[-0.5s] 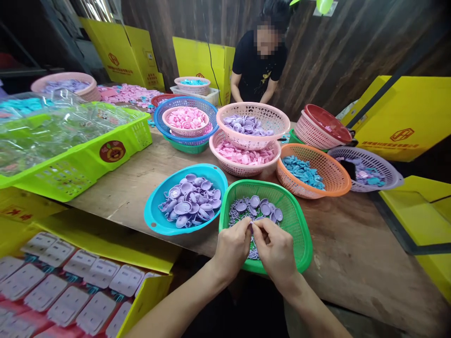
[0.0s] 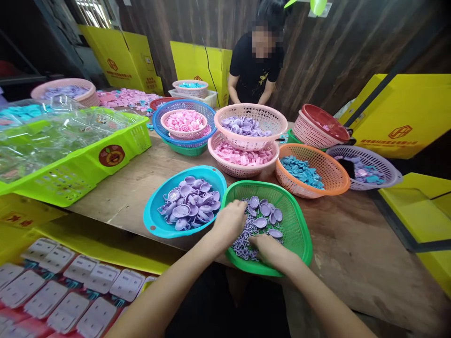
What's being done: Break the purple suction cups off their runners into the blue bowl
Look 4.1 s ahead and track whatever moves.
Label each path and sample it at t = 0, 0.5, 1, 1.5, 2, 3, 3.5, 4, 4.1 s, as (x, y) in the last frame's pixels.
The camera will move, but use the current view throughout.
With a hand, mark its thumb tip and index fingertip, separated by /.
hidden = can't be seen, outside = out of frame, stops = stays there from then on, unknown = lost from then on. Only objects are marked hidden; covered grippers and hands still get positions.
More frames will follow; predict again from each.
purple plastic suction cup: hidden hidden hidden hidden hidden hidden (257, 210) (256, 238) (255, 237)
left hand: (243, 214)/(246, 205) (262, 222)/(263, 219) (260, 221)/(262, 225) (258, 230)/(266, 231) (256, 232)/(258, 235) (251, 209)/(253, 209) (253, 211)/(261, 205) (256, 231)/(259, 229) (254, 231)/(260, 229)
right hand: (260, 252)/(253, 251) (267, 240)/(266, 250) (278, 225)/(274, 224) (264, 233)/(260, 234) (262, 234)/(258, 239) (265, 250)/(260, 254) (268, 231)/(266, 238) (267, 227)/(264, 224) (267, 227)/(262, 225)

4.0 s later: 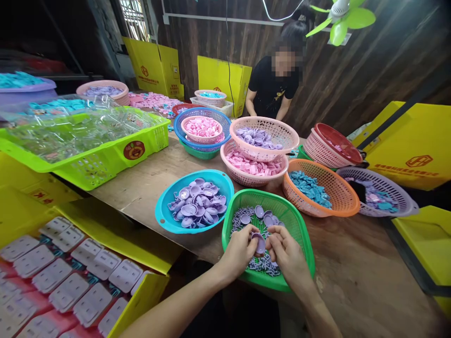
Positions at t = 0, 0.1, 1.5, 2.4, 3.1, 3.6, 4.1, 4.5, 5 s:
purple plastic suction cup: hidden hidden hidden hidden (259, 216) (260, 239) (260, 240) (266, 248) (261, 238)
left hand: (260, 237)/(263, 236) (258, 237)/(263, 236) (255, 242)/(259, 241) (221, 192)/(221, 182) (253, 217)/(260, 213) (263, 237)/(264, 239) (263, 238)/(262, 240) (264, 246)/(265, 250) (263, 237)/(263, 241)
right hand: (272, 234)/(268, 232) (271, 235)/(267, 233) (260, 245)/(261, 249) (261, 270)/(252, 263) (268, 240)/(268, 243) (267, 237)/(266, 247) (268, 233)/(268, 244) (266, 239)/(273, 252) (263, 242)/(259, 244)

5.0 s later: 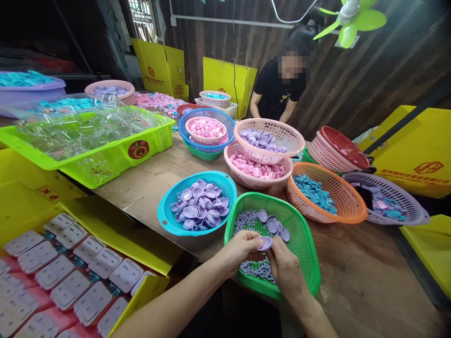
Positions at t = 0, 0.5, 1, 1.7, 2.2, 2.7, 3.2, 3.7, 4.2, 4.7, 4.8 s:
purple plastic suction cup: (265, 243) (265, 240) (264, 239) (256, 235) hidden hidden hidden hidden hidden hidden hidden
purple plastic suction cup: hidden hidden hidden hidden hidden (259, 226) (254, 226) (261, 250) (263, 257) (261, 251) (264, 253)
left hand: (268, 243)/(268, 247) (263, 240)/(268, 242) (262, 240)/(267, 240) (247, 231)/(250, 232) (268, 248)/(274, 239) (259, 227)/(262, 232) (253, 228)/(258, 228) (265, 248)/(268, 253) (264, 251)/(266, 260) (259, 245)/(263, 252) (260, 246)/(263, 253)
right hand: (268, 247)/(263, 250) (271, 246)/(268, 244) (269, 243)/(266, 246) (268, 240)/(262, 241) (286, 260)/(278, 255) (268, 241)/(265, 241) (273, 260)/(268, 263) (269, 250)/(267, 252) (269, 252)/(265, 253) (274, 246)/(274, 250) (272, 249)/(272, 251)

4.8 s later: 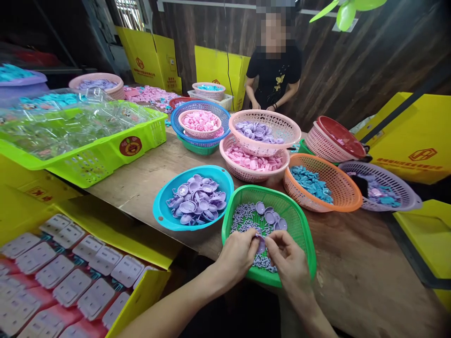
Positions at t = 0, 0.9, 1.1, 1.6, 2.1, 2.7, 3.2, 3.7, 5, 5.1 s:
purple plastic suction cup: hidden hidden hidden hidden (255, 223) (247, 221) (256, 249) (251, 239) (255, 234) (253, 233)
left hand: (256, 238)/(259, 245) (251, 240)/(251, 243) (249, 242)/(251, 246) (224, 197)/(223, 178) (256, 223)/(259, 222) (242, 215)/(246, 218) (259, 243)/(258, 249) (253, 233)/(255, 243) (250, 237)/(254, 229) (252, 238)/(255, 231)
right hand: (268, 240)/(267, 242) (260, 244)/(254, 243) (256, 242)/(251, 244) (278, 246)/(273, 239) (260, 223)/(258, 228) (262, 246)/(258, 244) (258, 242)/(260, 242) (261, 247)/(256, 248) (256, 238)/(255, 246) (255, 238)/(254, 247)

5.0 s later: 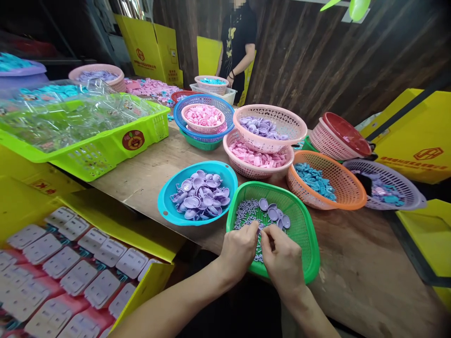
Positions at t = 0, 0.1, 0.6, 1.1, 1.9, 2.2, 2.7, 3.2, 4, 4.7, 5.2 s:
purple plastic suction cup: hidden hidden hidden (258, 215) (253, 215) (256, 220) (263, 238) (266, 240) (260, 227) (256, 215) (263, 240)
left hand: (255, 233)/(259, 225) (257, 234)/(260, 227) (221, 182)/(218, 165) (261, 214)/(263, 216) (250, 211)/(256, 214) (253, 216)/(260, 213) (262, 233)/(266, 222) (267, 237)/(274, 228) (263, 226)/(261, 235) (259, 212)/(261, 215) (267, 235)/(270, 235)
right hand: (262, 234)/(261, 242) (261, 234)/(260, 243) (279, 226)/(281, 224) (264, 226)/(259, 227) (264, 244)/(262, 248) (266, 229)/(261, 223) (273, 225)/(267, 216) (272, 225)/(268, 220) (270, 230)/(259, 225) (255, 240)/(251, 243) (269, 226)/(269, 230)

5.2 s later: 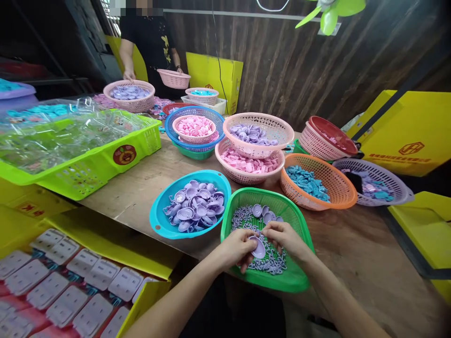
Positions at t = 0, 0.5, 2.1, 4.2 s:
purple plastic suction cup: (257, 248) (260, 250) (247, 227) hidden
left hand: (260, 242)/(264, 241) (261, 246)/(258, 256) (248, 224)/(251, 228) (238, 204)/(240, 192)
right hand: (263, 232)/(264, 237) (263, 234)/(262, 241) (266, 244)/(261, 246) unknown

